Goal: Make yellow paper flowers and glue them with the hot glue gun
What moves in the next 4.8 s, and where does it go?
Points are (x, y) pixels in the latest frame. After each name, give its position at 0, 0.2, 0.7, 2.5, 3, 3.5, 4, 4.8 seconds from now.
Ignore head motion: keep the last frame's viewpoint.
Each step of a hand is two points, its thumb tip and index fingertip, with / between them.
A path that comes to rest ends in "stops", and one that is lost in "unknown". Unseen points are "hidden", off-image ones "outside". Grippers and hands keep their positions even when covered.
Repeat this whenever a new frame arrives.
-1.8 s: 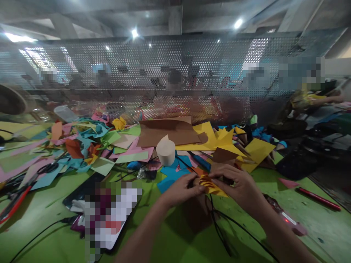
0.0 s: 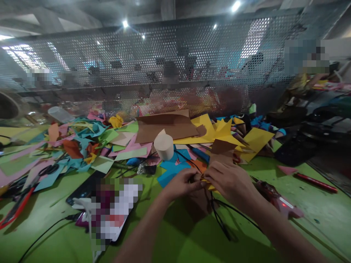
folded yellow paper flower: (208, 182) (211, 182) (212, 180) (208, 180) (208, 185) (208, 189) stops
pink hot glue gun: (279, 202) (279, 202) hidden (275, 178) (253, 185) (247, 185) stops
left hand: (209, 184)/(196, 185) (208, 183)/(197, 183) (207, 180)/(201, 181) (194, 170)/(201, 172) (196, 172)/(200, 181) (197, 173)/(194, 184) (197, 174)/(198, 184) (196, 173)/(191, 182)
right hand: (208, 174)/(208, 179) (209, 173)/(206, 175) (222, 165)/(218, 167) (267, 200)/(248, 195) (240, 207)/(244, 205) (235, 203)/(241, 203) (232, 206)/(237, 202) (233, 206)/(232, 194)

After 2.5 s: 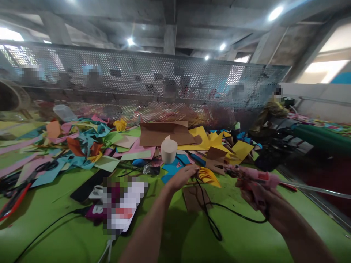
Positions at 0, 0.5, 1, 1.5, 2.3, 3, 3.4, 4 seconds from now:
folded yellow paper flower: (208, 177) (208, 180) (209, 183) stops
pink hot glue gun: (256, 178) (240, 183) (235, 183) (233, 184) (234, 183) (236, 182) (232, 183) (233, 183)
left hand: (197, 169)/(202, 172) (199, 169)/(201, 178) (199, 170)/(197, 179) (199, 171)/(200, 180) (199, 170)/(195, 178) stops
right hand: (251, 183)/(238, 184) (234, 189)/(236, 191) (231, 188)/(234, 190) (229, 190)/(231, 190) (229, 190)/(227, 185) (231, 190)/(228, 187) (227, 189)/(222, 182) (228, 190)/(225, 184)

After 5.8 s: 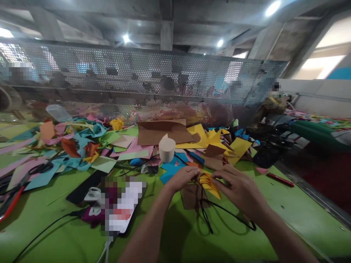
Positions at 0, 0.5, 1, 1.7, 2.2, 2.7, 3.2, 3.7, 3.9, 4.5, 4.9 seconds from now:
folded yellow paper flower: (208, 183) (208, 183) (206, 183) (205, 185) (205, 185) (206, 180) (207, 170) (208, 174) (208, 175) (208, 174) (213, 177)
left hand: (200, 170)/(196, 179) (200, 171)/(195, 179) (201, 172)/(194, 179) (201, 173)/(199, 182) (201, 172)/(198, 181) (199, 169)/(196, 177) (203, 174)/(203, 172) (205, 182)/(204, 174) (205, 183)/(204, 174) (206, 183)/(206, 173) (205, 186)/(208, 177)
right hand: (213, 178)/(211, 179) (210, 177)/(209, 180) (208, 176)/(209, 179) (203, 175)/(203, 177) (202, 173)/(204, 176) (204, 173)/(198, 170) (215, 169)/(211, 166) (212, 170)/(207, 168) (209, 173)/(207, 171) (207, 171)/(209, 171) (210, 171)/(208, 172)

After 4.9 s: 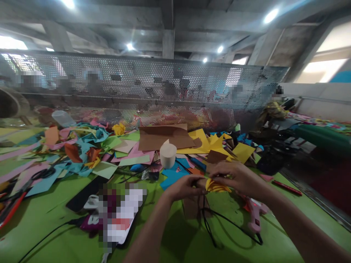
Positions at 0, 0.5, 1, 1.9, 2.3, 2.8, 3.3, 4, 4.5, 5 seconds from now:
left hand: (207, 194)/(210, 184) (208, 194)/(210, 188) (209, 193)/(210, 187) (209, 193)/(208, 187) (210, 193)/(209, 187) (210, 195)/(205, 191) (210, 195)/(205, 190) (211, 195)/(206, 191) (207, 181)/(209, 183) (206, 180)/(210, 183)
right hand: (212, 179)/(210, 180) (212, 177)/(210, 180) (213, 178)/(212, 183) (209, 180)/(212, 184) (212, 177)/(214, 183) (210, 181)/(210, 185) (208, 180)/(212, 187) (211, 181)/(211, 185) (217, 178)/(216, 178) (214, 177)/(211, 178)

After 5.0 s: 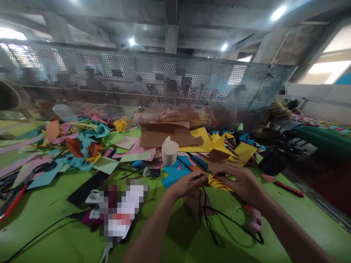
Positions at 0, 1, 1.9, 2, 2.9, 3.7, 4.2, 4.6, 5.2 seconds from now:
folded yellow paper flower: (218, 183) (220, 182) (219, 184) (219, 184) (219, 188) (219, 188) (218, 185) (218, 185) (213, 176)
left hand: (209, 178)/(212, 182) (210, 179)/(213, 175) (212, 185)/(211, 177) (211, 185)/(211, 177) (211, 186)/(210, 180) (210, 186)/(210, 182) (210, 187)/(211, 180) (209, 183)/(210, 181) (207, 174)/(208, 174)
right hand: (217, 175)/(214, 176) (215, 174)/(213, 176) (213, 175)/(212, 177) (213, 176)/(212, 179) (213, 179)/(211, 181) (213, 179)/(214, 182) (212, 178)/(213, 181) (212, 177)/(212, 180) (208, 176)/(205, 171)

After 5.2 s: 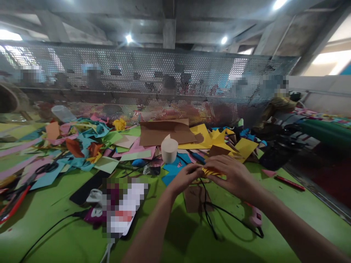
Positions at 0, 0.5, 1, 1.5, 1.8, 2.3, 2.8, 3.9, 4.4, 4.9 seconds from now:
left hand: (206, 171)/(208, 170) (205, 170)/(208, 170) (204, 171)/(207, 170) (210, 179)/(208, 169) (207, 172)/(206, 171) (213, 186)/(207, 170) (215, 190)/(211, 173) (215, 185)/(211, 174) (212, 182)/(209, 172) (209, 183)/(209, 173)
right hand: (207, 173)/(204, 167) (205, 171)/(205, 168) (206, 169)/(205, 167) (214, 170)/(207, 162) (218, 173)/(211, 163) (229, 181)/(223, 171) (219, 176)/(215, 174) (215, 172)/(212, 173) (213, 173)/(211, 172) (213, 174)/(212, 172)

